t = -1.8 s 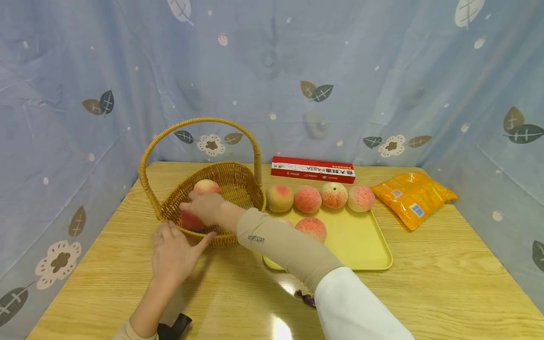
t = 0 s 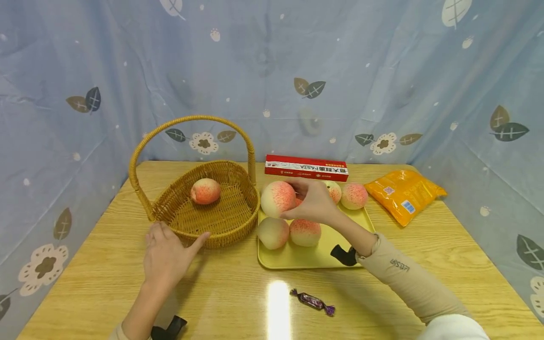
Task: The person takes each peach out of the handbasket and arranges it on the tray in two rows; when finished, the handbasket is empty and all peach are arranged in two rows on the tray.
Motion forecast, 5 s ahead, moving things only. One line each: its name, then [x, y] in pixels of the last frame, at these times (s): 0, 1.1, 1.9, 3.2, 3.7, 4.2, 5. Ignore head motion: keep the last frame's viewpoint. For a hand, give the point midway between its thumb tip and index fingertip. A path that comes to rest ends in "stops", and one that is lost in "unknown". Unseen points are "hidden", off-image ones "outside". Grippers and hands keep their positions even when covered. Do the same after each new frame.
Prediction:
pink and cream peach: [279, 199] [342, 222] [336, 229] stops
pink and cream peach: [206, 192] [206, 192] [206, 192] [206, 192] [207, 212] [203, 214] [216, 202]
right hand: [282, 199] [346, 221] [340, 228] [240, 195] [218, 196] [208, 209] [224, 196]

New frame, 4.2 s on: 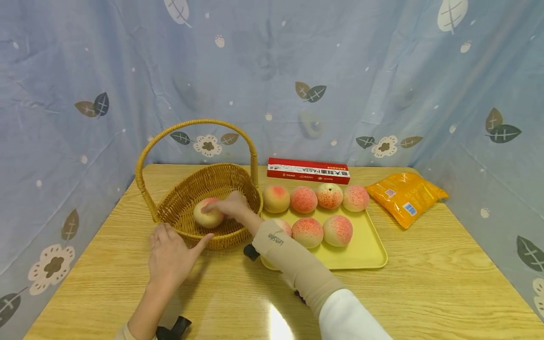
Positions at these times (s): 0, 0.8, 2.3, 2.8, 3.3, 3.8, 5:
pink and cream peach: [208, 213] [222, 201] [333, 208] [358, 209] [372, 215] [372, 224] [368, 229]
right hand: [212, 210] [227, 198] [344, 205] [370, 207] [383, 213] [380, 223] [374, 226]

